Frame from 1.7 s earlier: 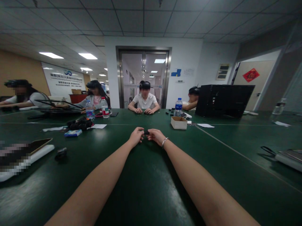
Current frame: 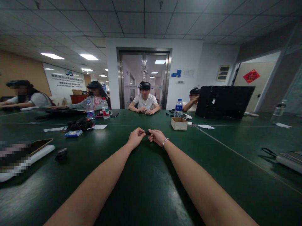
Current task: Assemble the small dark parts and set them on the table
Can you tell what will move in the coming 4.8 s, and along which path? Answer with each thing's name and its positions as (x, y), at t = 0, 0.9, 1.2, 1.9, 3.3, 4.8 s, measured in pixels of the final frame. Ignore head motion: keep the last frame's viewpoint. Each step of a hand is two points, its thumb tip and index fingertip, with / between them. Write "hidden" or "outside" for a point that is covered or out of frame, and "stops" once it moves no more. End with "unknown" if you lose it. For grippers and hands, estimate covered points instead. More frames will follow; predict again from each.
left hand: (146, 135)/(145, 133) (150, 133)/(152, 129) (148, 132)/(146, 128) (143, 134)/(140, 134) (77, 148)/(79, 147) (135, 138)/(135, 138)
right hand: (149, 130)/(150, 133) (150, 130)/(148, 135) (147, 133)/(145, 133) (146, 130)/(147, 134) (213, 141)/(211, 148) unknown

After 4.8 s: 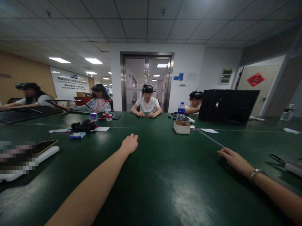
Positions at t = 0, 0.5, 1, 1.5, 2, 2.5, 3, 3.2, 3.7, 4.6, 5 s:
left hand: (137, 141)/(138, 141) (137, 141)/(137, 141) (137, 141)/(138, 141) (143, 140)/(145, 140) (140, 132)/(141, 131) (145, 133)/(146, 132) (141, 132)/(143, 131) (141, 133)/(143, 131) (143, 133)/(144, 132) (145, 133)/(145, 133) (146, 134)/(145, 134)

